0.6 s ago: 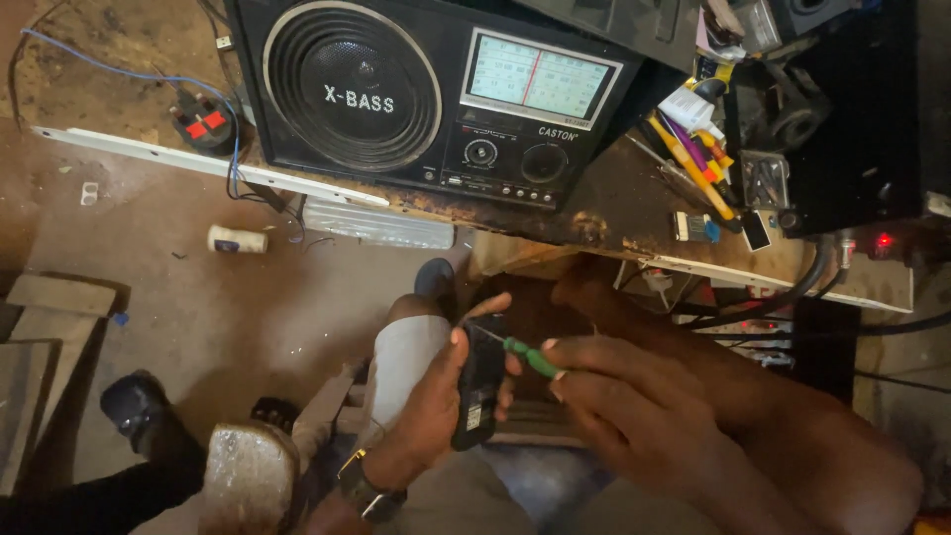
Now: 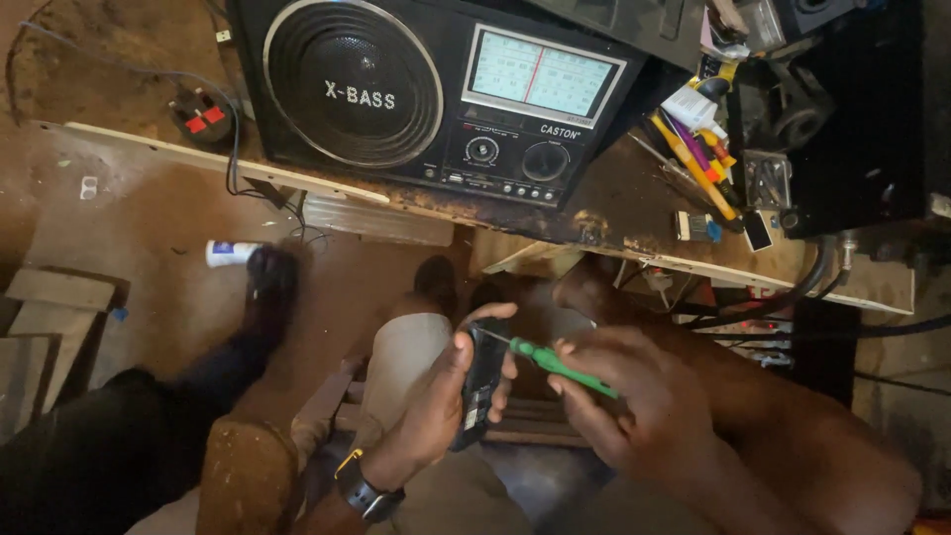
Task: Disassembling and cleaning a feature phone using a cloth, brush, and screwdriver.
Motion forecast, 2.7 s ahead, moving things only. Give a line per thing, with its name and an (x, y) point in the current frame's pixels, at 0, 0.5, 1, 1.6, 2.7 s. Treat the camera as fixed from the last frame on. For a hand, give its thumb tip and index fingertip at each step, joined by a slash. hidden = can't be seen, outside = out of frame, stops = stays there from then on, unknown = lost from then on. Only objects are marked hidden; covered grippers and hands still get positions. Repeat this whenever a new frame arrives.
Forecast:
green-handled screwdriver: (547, 360) (538, 360) (539, 361) (534, 362) (713, 230)
left hand: (457, 337)/(512, 312) (453, 333)/(506, 306) (463, 340)/(511, 313) (470, 344)/(516, 320) (454, 331)/(495, 322)
right hand: (560, 387)/(560, 353) (549, 381)/(550, 360) (549, 384)/(552, 367) (544, 383)/(540, 360) (692, 222)/(709, 220)

